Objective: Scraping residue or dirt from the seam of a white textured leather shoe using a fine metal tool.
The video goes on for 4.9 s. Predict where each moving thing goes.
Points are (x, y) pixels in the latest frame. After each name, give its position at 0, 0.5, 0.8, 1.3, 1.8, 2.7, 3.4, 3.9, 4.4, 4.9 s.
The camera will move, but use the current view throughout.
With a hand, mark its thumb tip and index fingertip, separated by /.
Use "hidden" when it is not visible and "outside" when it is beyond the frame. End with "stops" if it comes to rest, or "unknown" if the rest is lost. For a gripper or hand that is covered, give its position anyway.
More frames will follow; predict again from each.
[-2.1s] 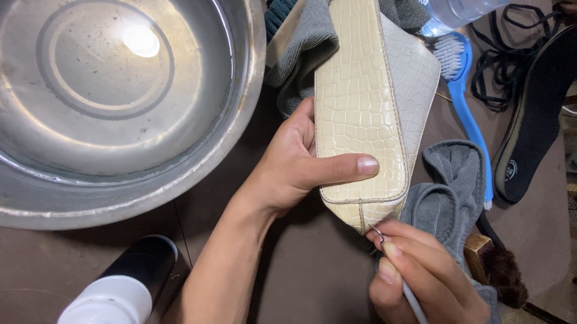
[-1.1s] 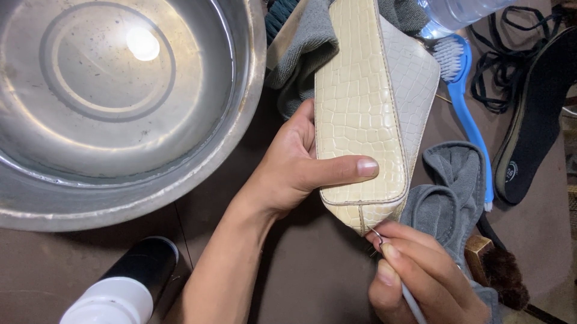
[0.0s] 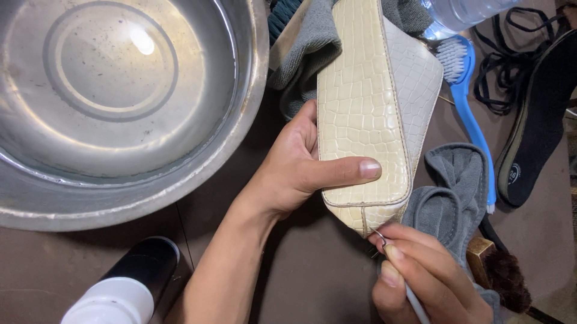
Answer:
white-handled metal pick tool: (410, 293) (409, 293) (410, 292) (411, 293) (410, 292) (409, 292) (398, 287) (386, 289) (388, 288) (382, 286)
left hand: (371, 169)/(353, 110) (369, 169)/(353, 110) (370, 169)/(354, 108) (368, 169)/(353, 109) (369, 169)/(354, 106) (370, 168)/(353, 109) (343, 148)/(342, 101) (378, 177)/(325, 100) (384, 161)/(376, 130) (351, 147)/(345, 108)
right hand: (389, 266)/(392, 255) (389, 267)/(390, 255) (390, 266)/(390, 254) (391, 269)/(391, 254) (391, 268)/(391, 255) (389, 268)/(393, 258) (367, 262)/(370, 246) (353, 254)/(359, 245) (359, 253)/(360, 243) (351, 251)/(352, 242)

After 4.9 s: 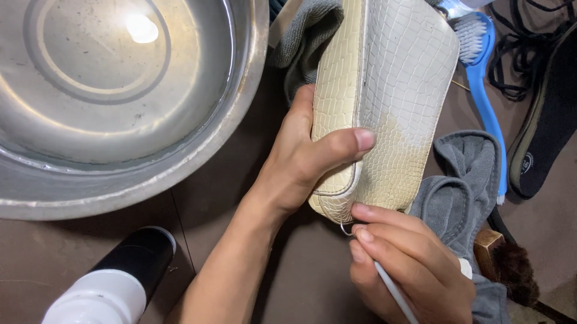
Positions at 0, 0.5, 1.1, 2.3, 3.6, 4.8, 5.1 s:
cream and white crocodile-textured leather bag: (381, 101) (384, 104) (388, 104) stops
white-handled metal pick tool: (390, 284) (384, 286) (403, 281) (400, 278) (451, 241) (450, 238) (442, 262)
left hand: (361, 133)/(352, 93) (353, 134)/(355, 96) (324, 126)/(354, 143) (346, 128)/(362, 116) (376, 125)/(390, 107) (379, 125)/(396, 111) (382, 127)/(400, 114)
right hand: (357, 246)/(359, 236) (351, 247)/(353, 239) (356, 244)/(376, 254) (357, 251)/(375, 254) (413, 247)/(444, 231) (401, 232)/(433, 232) (392, 235)/(401, 214)

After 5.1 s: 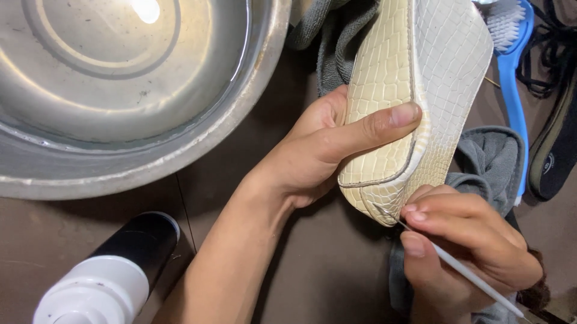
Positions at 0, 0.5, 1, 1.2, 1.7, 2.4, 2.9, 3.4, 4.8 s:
white-handled metal pick tool: (459, 265) (463, 265) (462, 262) (464, 260) (463, 258) (463, 255) (461, 254) (458, 256) (458, 259)
left hand: (408, 117)/(424, 105) (406, 115)/(416, 101) (407, 113)/(417, 104) (407, 113)/(417, 102) (408, 114)/(417, 99) (407, 112)/(416, 103) stops
right hand: (406, 234)/(415, 213) (422, 239)/(422, 227) (418, 237)/(420, 226) (419, 236)/(421, 225) (418, 236)/(421, 225) (416, 234)/(418, 223) (416, 236)/(417, 224) (408, 234)/(414, 222) (408, 236)/(418, 222)

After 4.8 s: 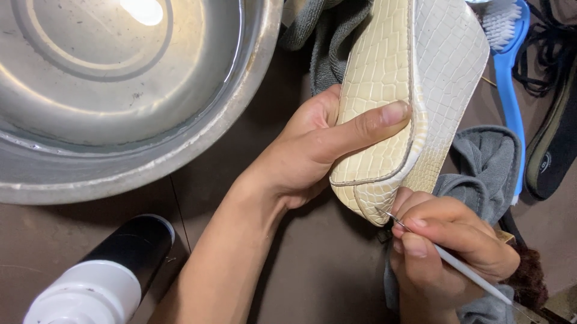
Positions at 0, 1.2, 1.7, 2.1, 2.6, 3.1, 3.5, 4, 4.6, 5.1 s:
white-handled metal pick tool: (453, 261) (420, 282) stops
right hand: (403, 238)/(413, 223) (392, 254)/(403, 238) (391, 252)/(404, 240) (393, 253)/(403, 242) (389, 254)/(401, 243) (392, 255)/(403, 242) (391, 253)/(403, 241) (389, 256)/(401, 241) (391, 252)/(401, 241) (383, 253)/(396, 242)

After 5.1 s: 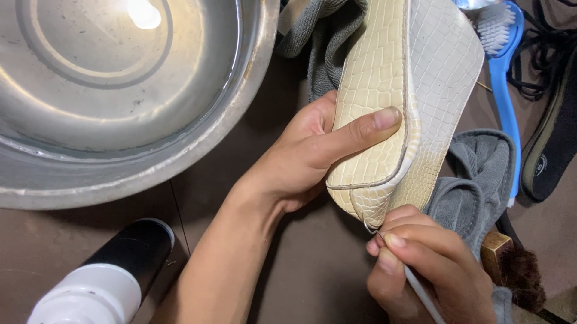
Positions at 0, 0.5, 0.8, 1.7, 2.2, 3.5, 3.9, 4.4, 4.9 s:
cream and white crocodile-textured leather bag: (407, 101) (400, 103) (402, 106) (393, 85) (405, 77) (398, 65) (394, 64) (401, 68) (401, 67)
white-handled metal pick tool: (416, 284) (419, 275) (427, 271) (472, 216) (501, 259) (437, 250) (423, 245) (452, 263) (476, 241)
left hand: (392, 118)/(403, 108) (401, 140)/(399, 123) (372, 121)/(363, 121) (352, 105)/(385, 107) (356, 118)/(388, 100) (336, 123)/(369, 113) (330, 119)/(366, 117) (332, 128)/(368, 123) (337, 126)/(376, 129)
right hand: (382, 256)/(394, 245) (373, 244)/(377, 227) (379, 240)/(391, 229) (436, 209)/(460, 197) (421, 215)/(428, 227) (400, 200)/(385, 202) (364, 206)/(387, 209) (383, 219)/(413, 226) (402, 206)/(427, 212)

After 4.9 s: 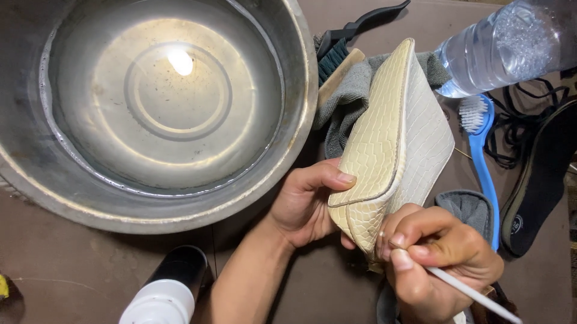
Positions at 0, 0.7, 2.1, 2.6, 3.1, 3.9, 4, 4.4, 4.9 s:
white-handled metal pick tool: (446, 278) (434, 289) (418, 293) (417, 292) (419, 293) (417, 293) (419, 293) (422, 293) (425, 293)
right hand: (396, 249)/(414, 255) (393, 252)/(414, 258) (380, 260)/(401, 262) (378, 260)/(401, 264) (382, 258)/(403, 263) (378, 258)/(400, 264) (380, 257)/(404, 261) (383, 255)/(406, 262) (384, 254)/(406, 260)

